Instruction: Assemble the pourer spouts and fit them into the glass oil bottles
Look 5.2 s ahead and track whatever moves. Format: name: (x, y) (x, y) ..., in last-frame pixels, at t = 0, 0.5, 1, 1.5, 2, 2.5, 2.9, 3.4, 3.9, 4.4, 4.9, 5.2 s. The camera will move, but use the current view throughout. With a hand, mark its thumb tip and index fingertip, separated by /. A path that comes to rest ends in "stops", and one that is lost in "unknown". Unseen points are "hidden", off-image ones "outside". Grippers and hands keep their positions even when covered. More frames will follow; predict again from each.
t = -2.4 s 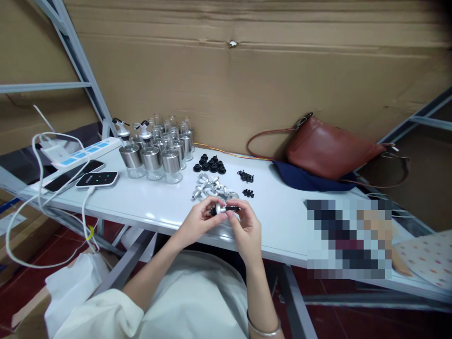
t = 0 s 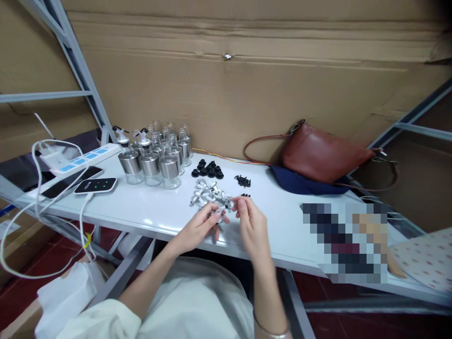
silver pourer spout: (220, 215) (222, 216) (222, 219) (221, 217) (222, 218) (221, 215) (221, 216) (222, 218) (222, 218) (222, 219) (220, 224) (235, 222)
black spout stopper: hidden hidden hidden (211, 219) (210, 220) (209, 218) (209, 219) (210, 220) (210, 221) (211, 220) (213, 224) (229, 222)
left hand: (221, 212)/(222, 216) (221, 211)/(221, 218) (223, 218)/(218, 225) (223, 217)/(221, 220) (224, 220)/(225, 220) (223, 218)/(224, 217) (222, 219)/(222, 218) (224, 220)/(224, 220) (224, 222)/(223, 221) (224, 222)/(224, 223) (228, 227)/(224, 221) (228, 227)/(227, 218)
right hand: (241, 201)/(231, 205) (227, 213)/(222, 212) (226, 214)/(222, 226) (230, 212)/(234, 232) (230, 213)/(235, 230) (240, 210)/(236, 225) (260, 206)/(254, 202) (256, 208)/(253, 210) (259, 206)/(255, 206) (258, 200)/(247, 197) (228, 215)/(227, 227) (238, 206)/(238, 226)

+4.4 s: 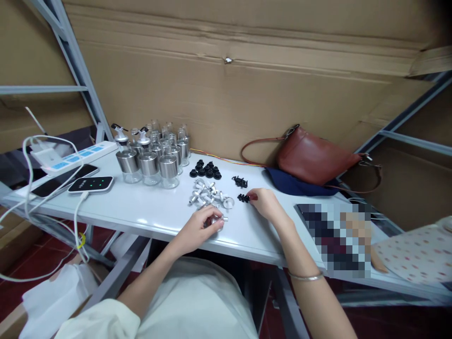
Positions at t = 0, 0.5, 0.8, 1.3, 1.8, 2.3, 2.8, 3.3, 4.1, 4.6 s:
silver pourer spout: (221, 218) (218, 223) (233, 222) (238, 213) (236, 219) (231, 219) (218, 212) (232, 211) (225, 209) (233, 211)
black spout stopper: (210, 220) (212, 224) (227, 222) (232, 211) (230, 217) (226, 216) (213, 211) (223, 209) (219, 207) (226, 209)
left hand: (223, 222)/(223, 222) (226, 227)/(222, 221) (227, 227)/(225, 218) (233, 216)/(235, 209) (235, 223)/(232, 216) (229, 216)/(223, 214) (212, 199)/(208, 216) (224, 210)/(226, 209) (219, 202)/(218, 210) (224, 213)/(228, 208)
right hand: (254, 201)/(244, 198) (226, 215)/(225, 227) (237, 207)/(236, 226) (244, 208)/(241, 225) (240, 215)/(238, 230) (235, 219)/(228, 220) (224, 216)/(219, 212) (238, 210)/(233, 215) (229, 212)/(225, 212) (239, 207)/(240, 226)

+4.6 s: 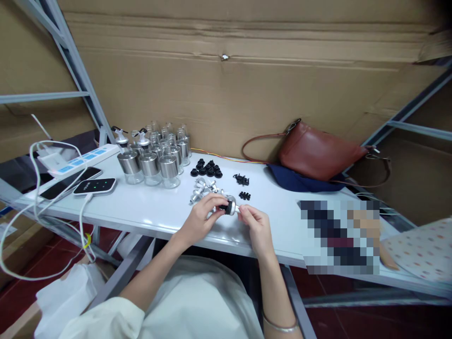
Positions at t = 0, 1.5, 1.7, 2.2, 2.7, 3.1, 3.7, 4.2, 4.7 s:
left hand: (224, 210)/(229, 206) (224, 208)/(227, 203) (219, 201)/(222, 206) (223, 212)/(227, 205) (224, 205)/(225, 207) (225, 210)/(227, 206) (224, 207)/(225, 211) (230, 217)/(231, 213) (225, 209)/(222, 216)
right hand: (240, 205)/(241, 223) (236, 208)/(233, 217) (233, 212)/(229, 208) (235, 209)/(231, 213) (233, 210)/(230, 213) (235, 209)/(232, 213) (231, 215)/(229, 215) (237, 208)/(240, 218) (234, 214)/(233, 216)

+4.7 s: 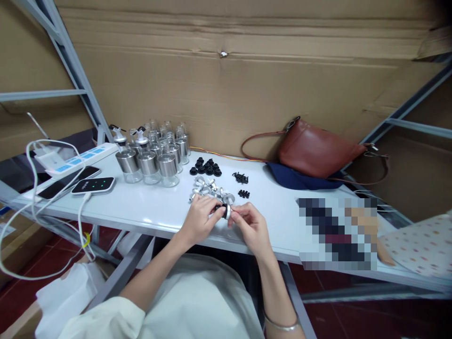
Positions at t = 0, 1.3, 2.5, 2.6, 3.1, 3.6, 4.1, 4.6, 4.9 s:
left hand: (224, 207)/(221, 214) (219, 201)/(219, 214) (221, 206)/(223, 207) (224, 209)/(226, 206) (228, 212)/(227, 209) (223, 209)/(227, 203) (221, 213)/(228, 209) (223, 210)/(222, 205) (225, 215)/(228, 213)
right hand: (233, 212)/(232, 214) (229, 218)/(234, 219) (230, 214)/(231, 211) (234, 210)/(233, 212) (236, 206)/(235, 214) (231, 215)/(233, 211) (239, 206)/(238, 223) (232, 217)/(234, 215) (240, 208)/(236, 214)

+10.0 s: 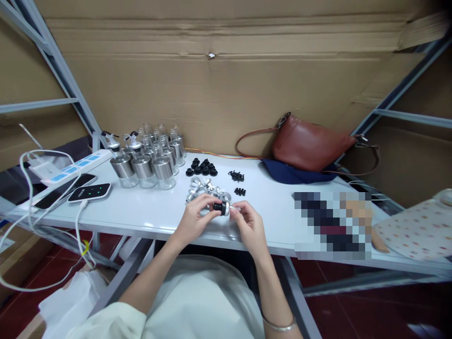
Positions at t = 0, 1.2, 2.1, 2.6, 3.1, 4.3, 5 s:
black spout stopper: (220, 207) (226, 206) (194, 169) hidden hidden hidden hidden
steel-sleeved glass oil bottle with spout: (136, 153) (136, 153) (136, 153) (136, 153) (136, 153) (131, 159) (126, 162)
left hand: (220, 210)/(221, 205) (217, 210)/(228, 208) (192, 165)/(199, 167) (193, 168)/(198, 171) (205, 184)/(207, 165) (141, 148)/(132, 146) (124, 149)/(103, 138)
right hand: (230, 208)/(229, 213) (235, 204)/(241, 225) (238, 201)/(237, 219) (238, 201)/(235, 217) (226, 207)/(221, 205) (220, 211)/(226, 193) (220, 209)/(229, 191)

